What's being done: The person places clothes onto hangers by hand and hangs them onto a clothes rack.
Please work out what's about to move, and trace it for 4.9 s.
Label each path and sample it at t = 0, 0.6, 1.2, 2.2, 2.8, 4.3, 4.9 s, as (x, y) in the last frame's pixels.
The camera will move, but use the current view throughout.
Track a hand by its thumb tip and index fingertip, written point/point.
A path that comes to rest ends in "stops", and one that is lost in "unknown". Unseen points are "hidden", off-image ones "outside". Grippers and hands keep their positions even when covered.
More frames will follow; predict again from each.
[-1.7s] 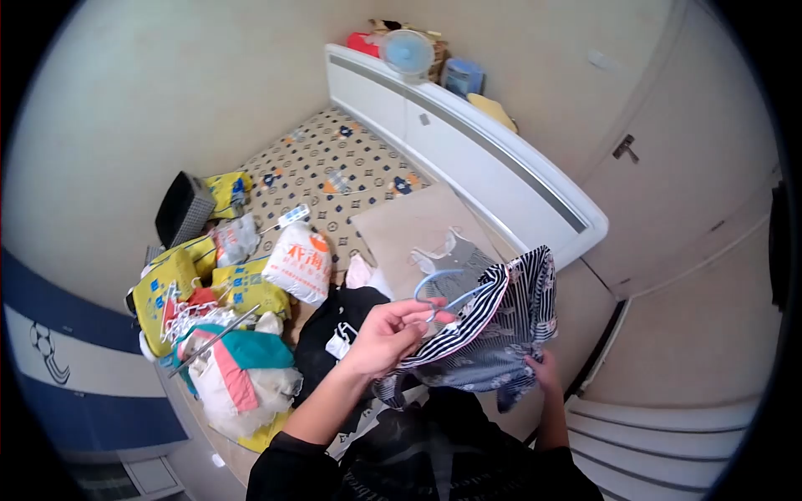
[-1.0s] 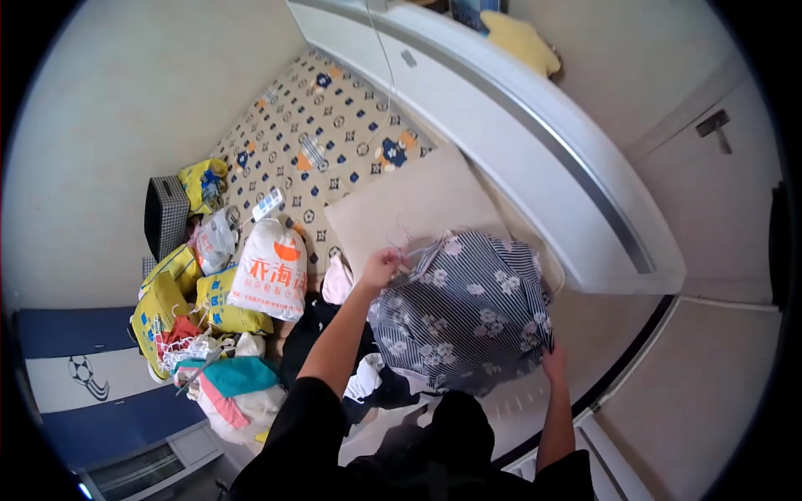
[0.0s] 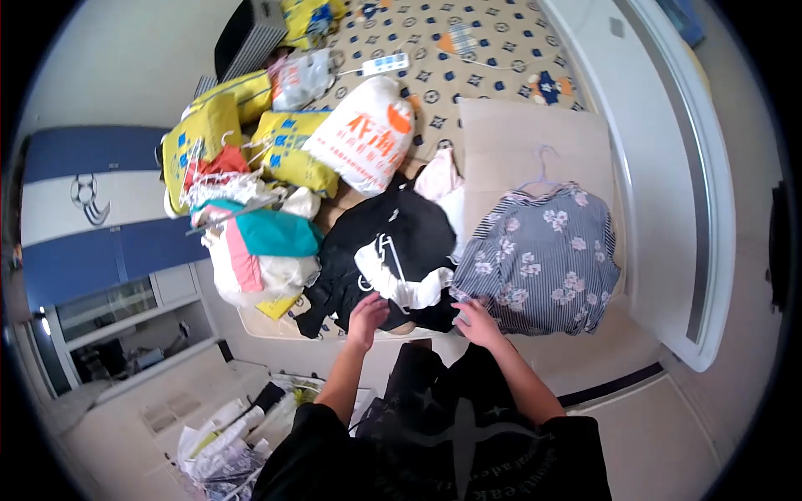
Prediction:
white plastic hanger: (391, 266) (403, 267) (345, 302) (325, 262) (321, 306) (289, 299) (362, 326)
black dress with white ruffles: (411, 248) (411, 248) (411, 248) (373, 303) (373, 291) (404, 312) (387, 345)
left hand: (376, 304)/(378, 293) (333, 342)/(340, 333) (315, 312)/(325, 308) (303, 331)/(304, 302) (290, 386)/(280, 368) (205, 391)/(217, 391) (268, 430)/(276, 423)
right hand: (457, 321)/(455, 306) (395, 305)/(400, 285) (338, 341)/(336, 313) (349, 385)/(349, 383) (326, 308)/(320, 283) (308, 434)/(282, 406) (294, 465)/(282, 458)

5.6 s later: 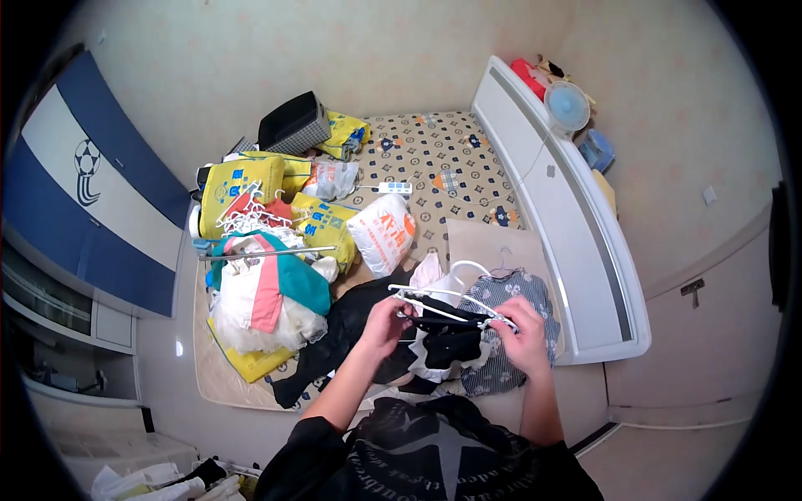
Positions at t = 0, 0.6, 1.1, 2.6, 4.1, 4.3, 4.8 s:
striped floral shirt on a hanger: (511, 326) (511, 326) (511, 326) (511, 326) (462, 416) outside outside
gray top with white trim on a hanger: hidden hidden hidden hidden (509, 394) (418, 482) outside
white plastic hanger: (454, 298) (472, 294) (458, 300) (473, 299) outside outside outside
black dress with white ruffles: (445, 336) (450, 324) (449, 331) (496, 296) (379, 497) outside outside
left hand: (403, 301)/(405, 308) (411, 274)/(414, 282) (421, 299)/(412, 290) (456, 309)/(456, 308) outside outside outside
right hand: (492, 323)/(495, 313) (509, 323)/(511, 313) (491, 322)/(491, 313) (531, 279)/(523, 275) (461, 412)/(458, 406) outside outside

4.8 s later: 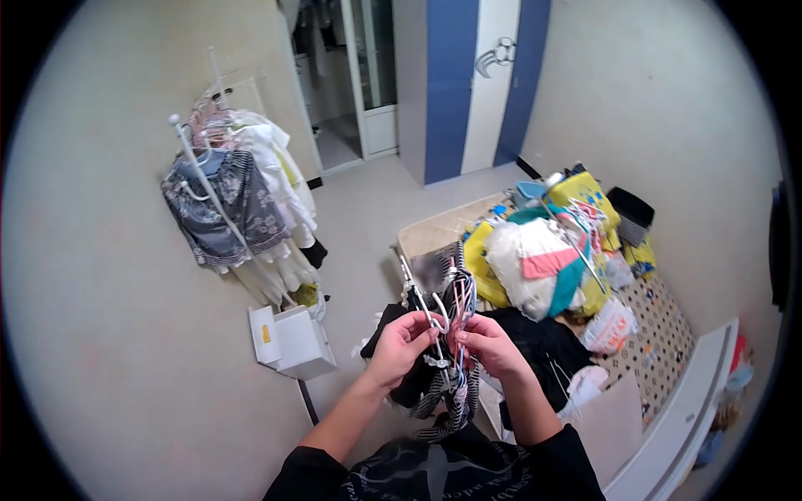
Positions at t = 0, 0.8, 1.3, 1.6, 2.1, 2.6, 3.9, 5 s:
striped floral shirt on a hanger: (459, 351) (370, 198) (331, 138) (318, 120) (304, 103) (277, 103) (248, 124) hidden
white plastic hanger: (426, 313) (352, 179) (324, 126) (310, 107) (287, 95) (260, 94) (215, 103) hidden
black dress with white ruffles: (399, 357) (380, 213) (332, 149) (311, 128) (300, 103) (278, 98) (240, 106) hidden
left hand: (435, 332)/(441, 320) (367, 190)/(364, 182) (323, 126)/(327, 121) (311, 106)/(315, 103) (285, 94)/(286, 94) (259, 91)/(260, 90) (237, 100)/(224, 100) (316, 165)/(308, 168)
right hand: (458, 332)/(454, 335) (372, 182)/(372, 183) (343, 141)/(344, 128) (333, 121)/(331, 113) (310, 99)/(302, 95) (285, 97)/(275, 94) (235, 112)/(222, 106) (301, 195)/(296, 202)

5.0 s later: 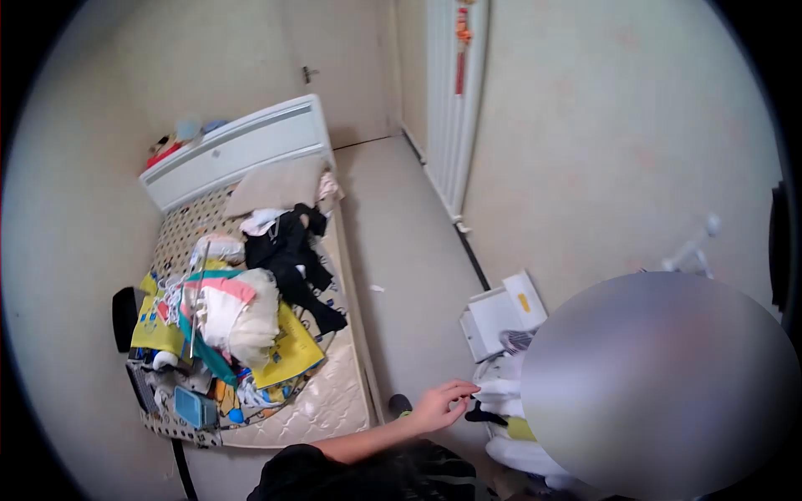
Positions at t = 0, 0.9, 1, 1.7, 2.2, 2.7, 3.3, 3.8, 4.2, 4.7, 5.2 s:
white wire hanger: hidden (277, 226) (277, 226) (277, 226) (271, 218) (266, 222) (268, 246) (232, 225) (218, 200) (177, 165) (180, 156)
black jacket: (286, 244) (286, 244) (286, 244) (286, 244) (286, 244) (286, 244) (279, 252) (245, 201) (245, 164) (223, 175) (218, 184)
left hand: (464, 400)/(478, 389) (326, 314)/(328, 311) (322, 302)/(325, 302) (305, 254)/(308, 253) (282, 239)/(283, 239) (254, 220)/(266, 217) (264, 227)/(268, 225) (245, 189)/(231, 202) (226, 177)/(216, 178) (193, 145)/(187, 147) (199, 137)/(193, 139)
right hand: (505, 457)/(512, 453) (373, 300)/(372, 300) (367, 288)/(367, 289) (297, 220)/(295, 218) (265, 209)/(264, 213) (262, 183)/(253, 188) (278, 215)/(277, 216) (232, 165)/(235, 168) (227, 111)/(224, 115) (261, 149)/(252, 156) (222, 152)/(218, 156)

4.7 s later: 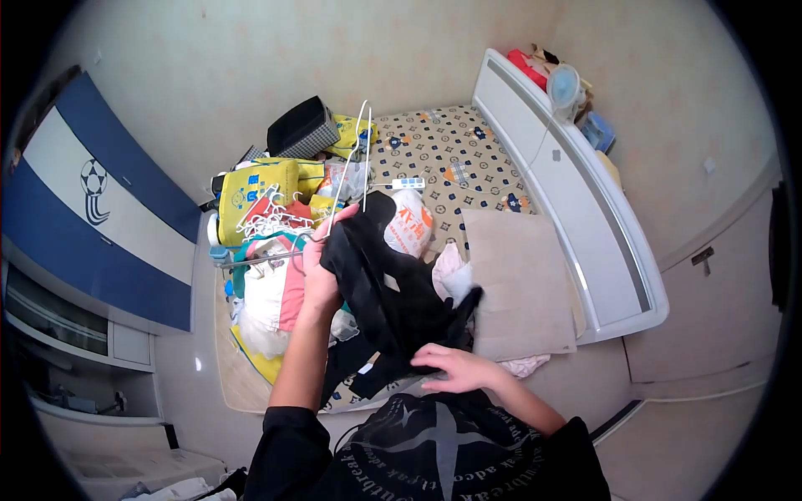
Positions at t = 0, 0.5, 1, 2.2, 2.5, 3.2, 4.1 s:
white wire hanger: (351, 182) (355, 184) (341, 287) (397, 301) (413, 318) (423, 289) (482, 289)
black jacket: (391, 288) (376, 280) (478, 285) (509, 261) (503, 274) (498, 307) (529, 321)
left hand: (349, 232)/(353, 208) (348, 255)/(351, 229) (297, 289)/(314, 307) (407, 287)/(398, 301) (435, 311)/(425, 320) (446, 287)/(446, 296) (483, 324)/(488, 308)
right hand: (425, 388)/(414, 365) (416, 282)/(410, 272) (488, 238)/(503, 238) (565, 211)/(551, 205) (557, 219)/(539, 214) (504, 312)/(506, 294) (579, 292)/(573, 271)

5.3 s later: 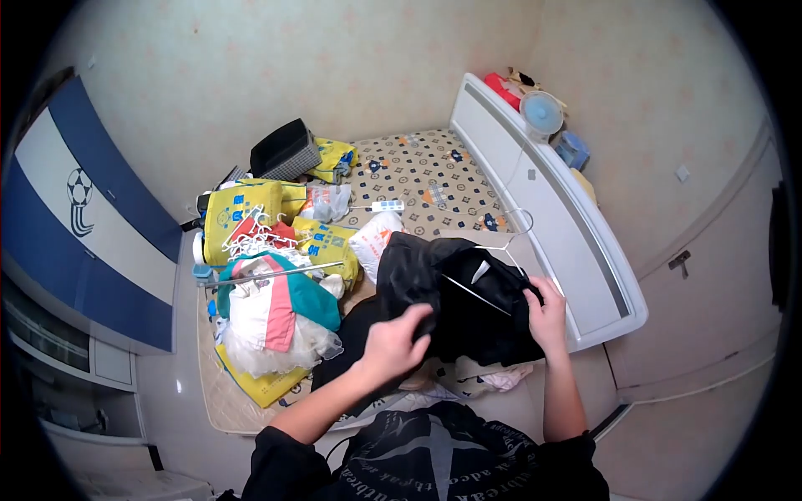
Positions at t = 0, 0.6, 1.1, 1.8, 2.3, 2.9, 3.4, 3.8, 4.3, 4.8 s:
white wire hanger: (491, 269) (464, 274) (452, 283) (455, 285) (461, 278) (465, 283) (469, 291) (434, 265) (415, 267) (396, 243)
black jacket: (457, 298) (453, 302) (450, 303) (445, 306) (441, 305) (446, 312) (448, 307) (426, 295) stops
left hand: (426, 336)/(428, 309) (430, 283)/(408, 265) (382, 243)/(376, 246) (386, 256)/(376, 254) (357, 266)/(345, 260) (405, 280)/(399, 265) (400, 288)/(386, 285) (375, 269)/(367, 265) (338, 264)/(337, 256) (336, 252)/(332, 244)
right hand: (529, 291)/(529, 280) (509, 295)/(507, 284) (507, 302)/(500, 289) (510, 295)/(502, 279) (525, 291)/(513, 270) (508, 296)/(502, 279) (530, 280)/(526, 274) (495, 293)/(522, 259) (538, 272)/(528, 263) (530, 302)/(529, 291)

